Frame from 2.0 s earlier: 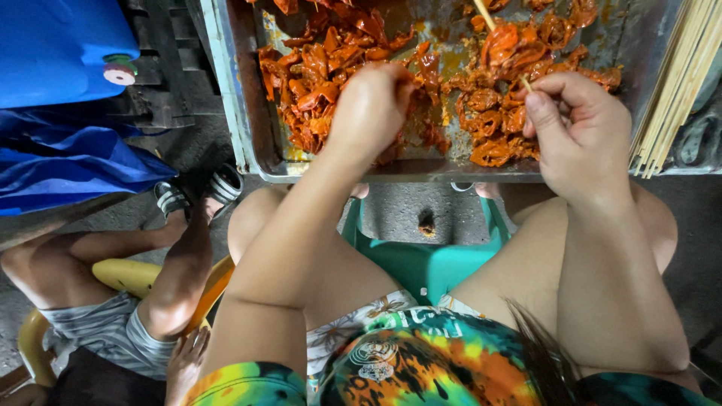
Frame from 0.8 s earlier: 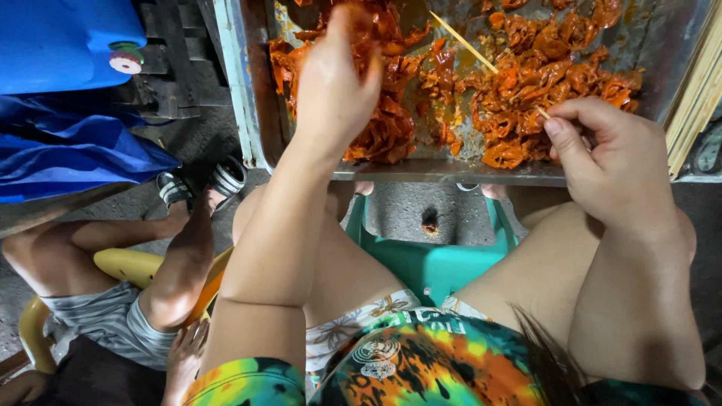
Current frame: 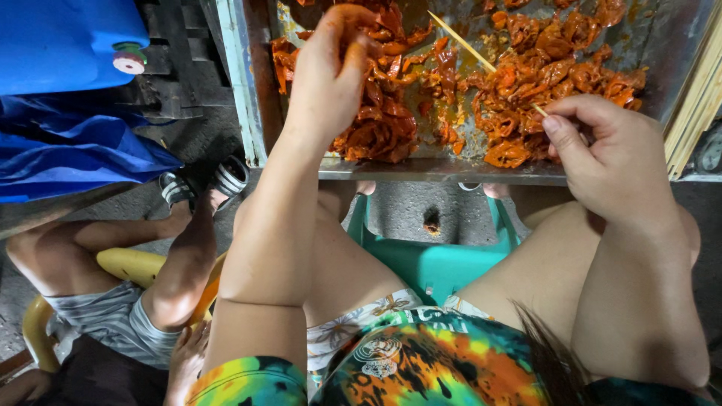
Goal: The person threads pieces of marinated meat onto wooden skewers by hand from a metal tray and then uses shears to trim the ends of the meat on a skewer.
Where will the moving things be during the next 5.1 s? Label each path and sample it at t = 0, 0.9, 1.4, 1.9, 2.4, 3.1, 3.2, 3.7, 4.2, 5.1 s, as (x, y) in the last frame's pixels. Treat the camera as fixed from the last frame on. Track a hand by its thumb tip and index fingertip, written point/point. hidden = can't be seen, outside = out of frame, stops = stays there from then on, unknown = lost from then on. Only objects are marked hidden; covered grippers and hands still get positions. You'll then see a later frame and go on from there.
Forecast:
wooden skewer with marinated meat: (508, 81) (508, 84) (501, 88) (508, 81) (662, 38) (661, 37) (658, 35) (658, 33) (652, 38) (650, 36)
small marinated meat piece: (372, 30) (414, 23) (414, 14) hidden hidden hidden hidden hidden hidden hidden
left hand: (369, 34)/(375, 13) (395, 57)/(415, 18) (414, 28)/(425, 18) (458, 64)/(460, 8) (507, 34)/(507, 7) (525, 44)/(543, 29) (518, 40)/(533, 24) (487, 17)/outside (522, 76)/(536, 53) (490, 76)/(511, 57)
right hand: (548, 120)/(547, 114) (547, 124)/(547, 118) (543, 126)/(544, 118) (556, 121)/(556, 118) (682, 94)/(675, 94) (682, 85)/(677, 82) (680, 88)/(675, 82) (680, 87)/(675, 81) (673, 90)/(668, 85) (671, 87)/(664, 86)

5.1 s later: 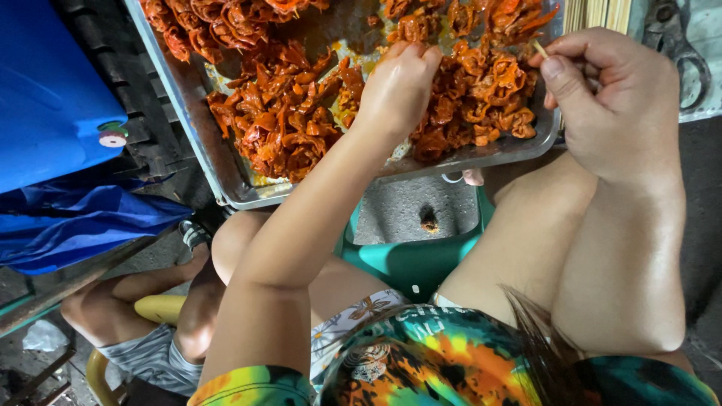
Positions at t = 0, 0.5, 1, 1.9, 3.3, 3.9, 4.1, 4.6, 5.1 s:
wooden skewer with marinated meat: (513, 16) (511, 20) (493, 31) (515, 38) (473, 75) (464, 73) (463, 72) (461, 78) (465, 68)
long curled marinated meat piece: (423, 43) (400, 41) (414, 61) (392, 41) (374, 33) (366, 25) (374, 31) (375, 32) (383, 27)
left hand: (420, 77)/(434, 54) (372, 49)/(378, 31) (425, 85)/(421, 45) (363, 47)/(369, 18) (352, 29)/(353, 24) (372, 40)/(366, 26) (363, 40)/(352, 23) (345, 29)/(340, 19) (369, 49)/(345, 4)
right hand: (550, 57)/(546, 58) (550, 64)/(547, 56) (533, 71)/(533, 63) (560, 85)/(556, 75) (519, 105)/(520, 97) (505, 107)/(502, 99) (503, 105)/(503, 103) (499, 113)/(498, 106) (503, 106)/(502, 100)

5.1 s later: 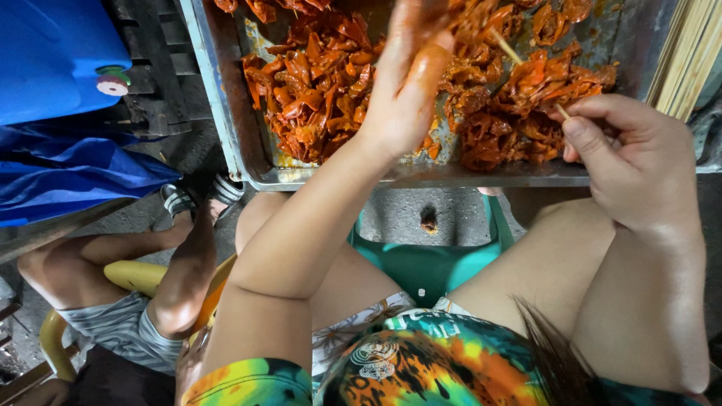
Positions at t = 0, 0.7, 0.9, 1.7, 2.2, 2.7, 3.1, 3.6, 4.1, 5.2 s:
wooden skewer with marinated meat: (537, 79) (567, 67) (559, 68) (529, 81) (517, 86) (523, 84) (519, 87) (522, 84) (508, 66) (520, 47)
long curled marinated meat piece: (474, 17) (494, 5) (495, 3) (464, 16) (453, 23) (457, 25) (455, 26) (459, 25) (487, 50) hidden
left hand: (453, 37)/outside (452, 32)/(451, 9) (460, 38)/(464, 1) (424, 13)/outside (396, 7)/outside (410, 9)/outside (420, 6)/outside (425, 12)/outside (464, 42)/(474, 22) (365, 119)/(372, 106)
right hand: (569, 124)/(566, 118) (592, 115)/(592, 104) (589, 117)/(589, 106) (561, 127)/(561, 125) (547, 131)/(550, 128) (555, 129)/(555, 126) (551, 131)/(553, 127) (554, 129)/(556, 126) (552, 128)/(550, 124) (552, 98)/(552, 92)

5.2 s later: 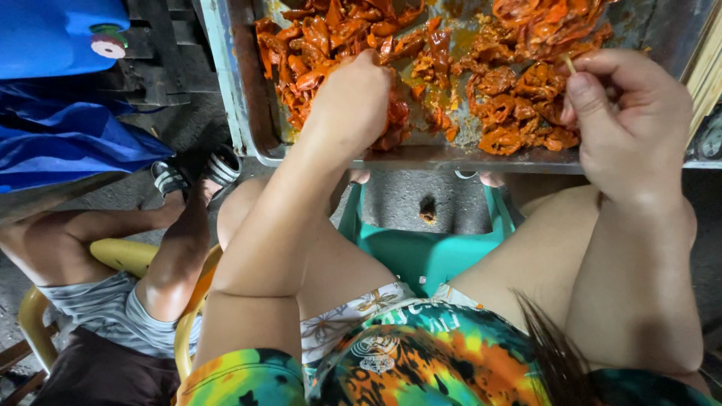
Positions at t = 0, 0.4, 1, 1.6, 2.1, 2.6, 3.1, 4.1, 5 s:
wooden skewer with marinated meat: (547, 23) (523, 31) (491, 57) (556, 31) (627, 25) (613, 29) (612, 22) (620, 27) (622, 30)
red marinated meat slice: (381, 56) (392, 7) (410, 1) hidden hidden hidden hidden hidden hidden
curled marinated meat piece: hidden hidden hidden hidden (498, 61) (497, 21) (516, 58) (526, 45) (515, 53)
left hand: (375, 96)/(382, 83) (379, 10)/outside (404, 9)/outside (467, 58)/outside (496, 77)/(503, 57) (488, 25)/(490, 1) (518, 102)/(526, 76) (530, 53)/(532, 28) (507, 41)/(512, 32)
right hand: (576, 79)/(576, 73) (571, 97)/(569, 87) (544, 109)/(545, 100) (613, 105)/(610, 98) (666, 93)/(657, 95) (658, 98)/(652, 100) (655, 95)/(651, 87) (658, 89)/(654, 83) (665, 98)/(655, 94)

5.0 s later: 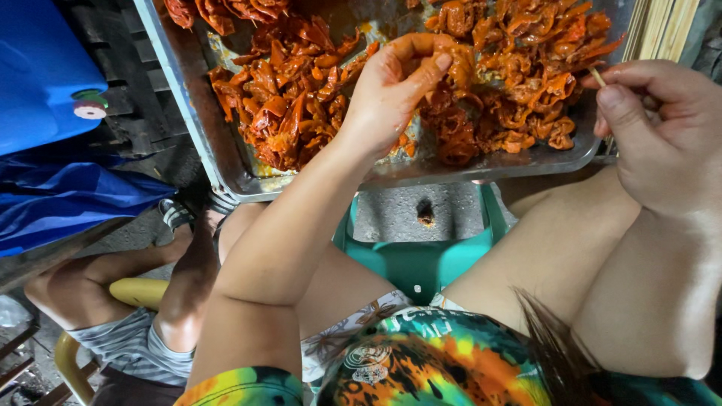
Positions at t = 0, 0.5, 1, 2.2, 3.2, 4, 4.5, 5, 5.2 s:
wooden skewer with marinated meat: (553, 29) (550, 32) (554, 33) (546, 34) (549, 39) (549, 35) (573, 30) (552, 11) (558, 5)
left hand: (445, 56)/(451, 46) (456, 143)/(477, 127) (459, 78)/(449, 58) (455, 113)/(464, 94) (496, 155)/(510, 139) (510, 148)/(547, 123) (462, 114)/(470, 101) (483, 114)/(499, 85) (478, 101)/(492, 70)
right hand: (608, 90)/(600, 86) (600, 84)/(595, 78) (606, 93)/(601, 87) (593, 89)/(589, 83) (588, 85)/(586, 80) (589, 83)/(587, 75) (604, 74)/(602, 70) (588, 74)/(595, 67) (593, 66)/(600, 58)

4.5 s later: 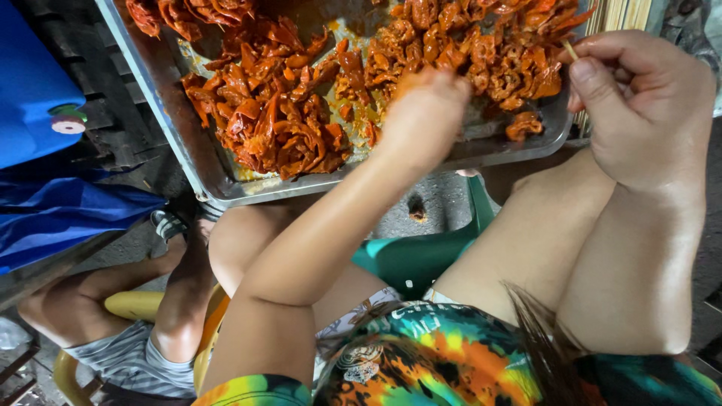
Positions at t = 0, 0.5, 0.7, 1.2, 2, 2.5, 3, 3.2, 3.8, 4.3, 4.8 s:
wooden skewer with marinated meat: (541, 16) outside outside outside outside outside outside outside outside outside outside
left hand: (445, 108)/(452, 94) (465, 106)/(478, 76) (459, 93)/(470, 62) (452, 78)/(462, 50) (368, 28)/(367, 9) (446, 84)/(435, 58) unknown
right hand: (576, 58)/(574, 55) (559, 60)/(566, 52) (563, 51)/(570, 43) (561, 38)/(564, 36) (560, 53)/(560, 53) (616, 21)/(626, 27) (678, 14)/(674, 19) (682, 13)/(682, 16) (646, 9)/(649, 13) (651, 7)/(651, 16) (637, 12)/(643, 16)

